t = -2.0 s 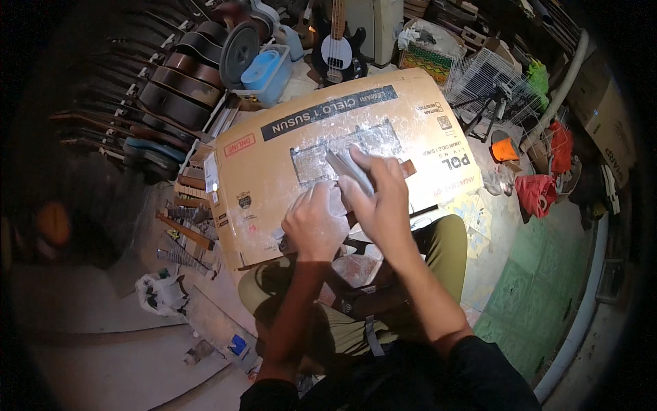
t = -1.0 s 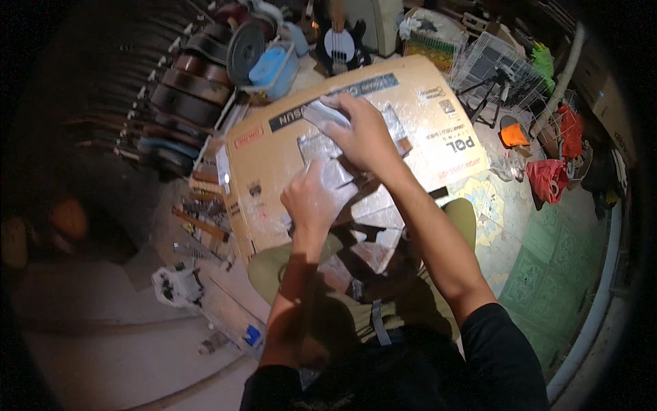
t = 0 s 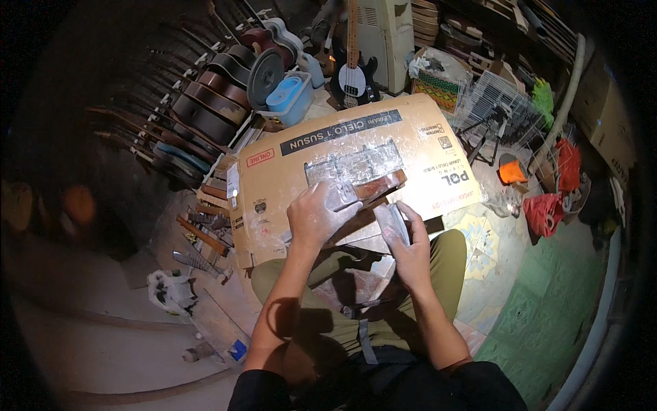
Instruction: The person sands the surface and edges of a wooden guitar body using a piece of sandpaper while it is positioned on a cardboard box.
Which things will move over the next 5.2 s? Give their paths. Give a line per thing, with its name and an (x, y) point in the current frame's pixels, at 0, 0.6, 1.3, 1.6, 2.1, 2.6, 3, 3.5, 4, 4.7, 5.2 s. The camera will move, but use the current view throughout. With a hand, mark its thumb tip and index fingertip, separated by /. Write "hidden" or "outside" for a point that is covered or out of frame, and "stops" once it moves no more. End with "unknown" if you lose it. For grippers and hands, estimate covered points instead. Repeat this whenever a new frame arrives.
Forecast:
dusty wooden guitar body: (343, 206) (345, 207) (342, 209) (342, 209) (339, 210) (342, 211) (345, 212) (343, 213) (348, 218) (345, 220) (344, 214)
gray sandpaper block: (392, 223) (360, 190) (357, 193) (358, 202) (354, 191) (357, 179) (372, 212) (362, 213) (360, 191) (362, 205) (365, 222)
left hand: (352, 207)/(332, 184) (349, 198)/(338, 195) (344, 195)/(340, 194) (345, 201)/(339, 199) (339, 203)/(336, 199) (345, 207)/(342, 201) (356, 203)/(343, 196) (350, 209)/(338, 198) (352, 214)/(340, 206) (350, 217)/(337, 210) (347, 210)/(335, 202)
right hand: (386, 231)/(398, 204) (358, 205)/(358, 176) (361, 206)/(357, 178) (362, 216)/(359, 188) (356, 205)/(354, 177) (358, 197)/(358, 171) (371, 225)/(376, 200) (363, 225)/(363, 200) (364, 207)/(363, 181) (363, 217)/(364, 191) (362, 235)/(360, 210)

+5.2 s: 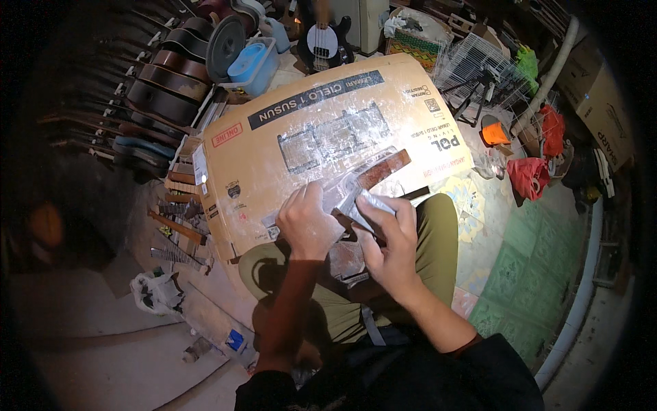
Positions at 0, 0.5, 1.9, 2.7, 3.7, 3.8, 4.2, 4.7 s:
dusty wooden guitar body: (335, 197) (328, 202) (330, 201) (333, 179) (350, 188) (351, 188) (342, 181) (337, 184)
gray sandpaper block: (365, 210) (348, 198) (364, 207) (411, 200) (390, 222) (383, 217) (368, 209) (385, 179)
left hand: (338, 193)/(323, 184) (328, 196)/(319, 191) (330, 199)/(312, 188) (341, 182)/(326, 158) (343, 186)/(348, 172) (353, 193)/(360, 178) (360, 202)/(364, 176) (346, 190)/(327, 156)
right hand: (362, 224)/(360, 197) (349, 219)/(343, 190) (354, 222)/(358, 192) (411, 204)/(413, 183) (405, 212)/(378, 206) (398, 209)/(371, 203) (379, 192)/(358, 187) (380, 187)/(386, 163)

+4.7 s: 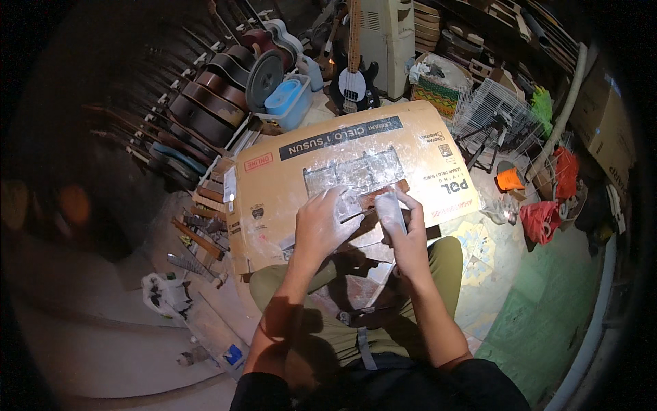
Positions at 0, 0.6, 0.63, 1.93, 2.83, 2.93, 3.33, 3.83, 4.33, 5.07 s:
gray sandpaper block: (390, 212) (367, 187) (367, 189) (369, 194) (369, 216) (366, 189) (369, 221) (358, 213) (374, 170) (400, 222)
left hand: (355, 218)/(342, 188) (358, 214)/(342, 206) (357, 214)/(342, 206) (354, 216)/(344, 206) (355, 212)/(339, 206) (355, 213)/(339, 207) (354, 211)/(339, 203) (351, 210)/(339, 208) (359, 213)/(339, 201) (352, 220)/(336, 205)
right hand: (384, 218)/(393, 198) (367, 206)/(370, 183) (368, 211)/(371, 188) (365, 216)/(369, 191) (367, 218)/(370, 196) (366, 210)/(370, 187) (367, 226)/(371, 203) (364, 222)/(367, 200) (370, 183)/(376, 162) (391, 230)/(402, 207)

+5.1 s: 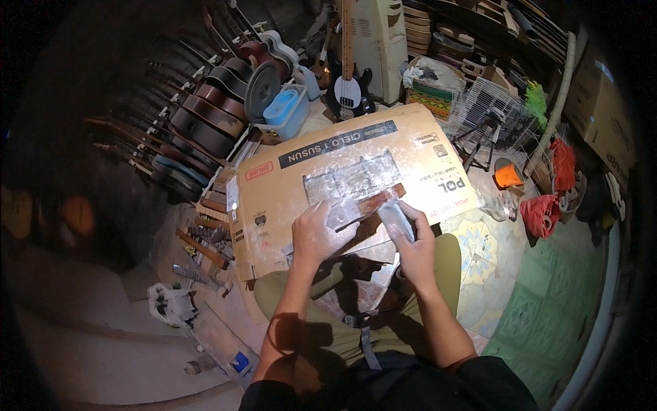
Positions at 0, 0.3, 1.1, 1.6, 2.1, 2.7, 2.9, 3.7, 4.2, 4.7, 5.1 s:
gray sandpaper block: (396, 220) (351, 208) (353, 193) (402, 195) (406, 221) (376, 224) (369, 209) (360, 216) (360, 213) (357, 207) (362, 221)
left hand: (351, 220)/(335, 207) (342, 217)/(336, 209) (345, 217)/(334, 210) (351, 215)/(339, 197) (350, 223)/(341, 201) (355, 231)/(337, 209) (351, 229)/(345, 216) (339, 221)/(334, 216) (341, 222)/(337, 220) (338, 218)/(336, 216) (339, 214)/(338, 213)
right hand: (389, 228)/(398, 205) (352, 222)/(349, 196) (351, 215)/(347, 191) (396, 201)/(402, 180) (401, 224)/(409, 207) (369, 236)/(379, 211) (362, 227)/(371, 203) (357, 229)/(361, 205) stops

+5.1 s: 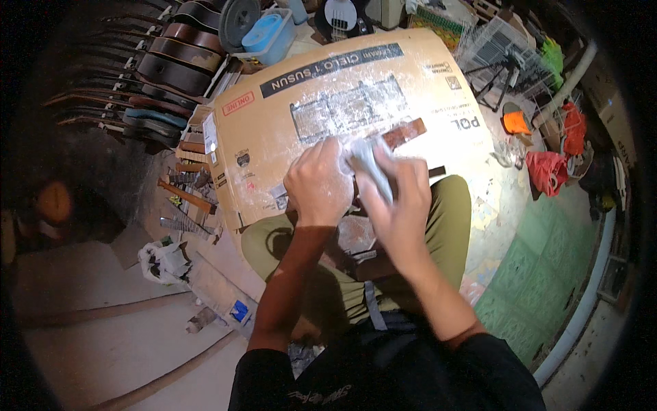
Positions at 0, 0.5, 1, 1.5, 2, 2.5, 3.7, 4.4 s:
dusty wooden guitar body: (345, 164) (348, 167) (349, 159) (345, 155) (346, 163) (347, 172) (354, 151) (336, 161)
gray sandpaper block: (371, 167) (369, 173) (449, 185) (429, 195) (413, 185) (371, 140) (416, 186) (361, 146)
left hand: (339, 156)/(337, 154) (331, 150)/(331, 150) (356, 154)/(339, 125) (348, 158)/(344, 131) (356, 167)/(338, 143) (352, 172)/(337, 157) (355, 159)/(344, 128) (339, 151)/(328, 141)
right hand: (360, 172)/(370, 141) (356, 174)/(366, 142) (437, 191)/(452, 170) (422, 200)/(433, 180) (406, 192)/(416, 170) (364, 153)/(376, 132) (405, 190)/(414, 171) (359, 158)/(362, 128)

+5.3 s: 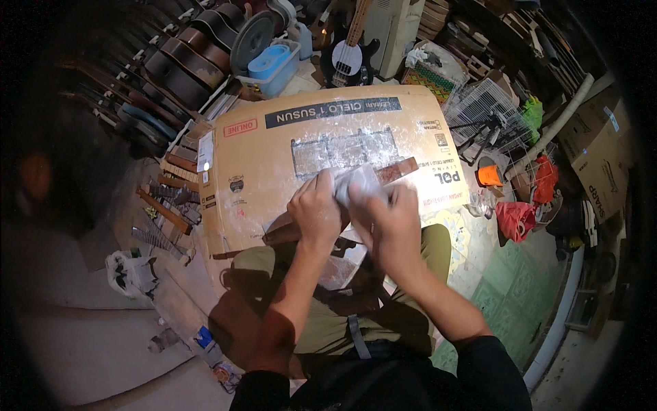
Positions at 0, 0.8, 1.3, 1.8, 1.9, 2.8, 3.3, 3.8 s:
dusty wooden guitar body: (342, 197) (348, 190) (358, 180) (358, 186) (358, 186) (363, 218) (359, 242) (360, 237)
gray sandpaper block: (363, 189) (410, 166) (412, 238) (415, 244) (415, 245) (415, 245) (426, 249) (423, 255)
left hand: (335, 186)/(336, 179) (363, 190)/(340, 169) (353, 186)/(360, 162) (353, 192)/(358, 174) (352, 186)/(355, 168) (368, 228)/(355, 203) (373, 279)/(370, 262) (371, 269)/(372, 256)
right hand: (363, 208)/(364, 181) (402, 170)/(411, 152) (407, 240)/(415, 227) (412, 246)/(416, 233) (412, 246)/(415, 233) (411, 249)/(414, 235) (424, 252)/(427, 235) (422, 256)/(424, 240)

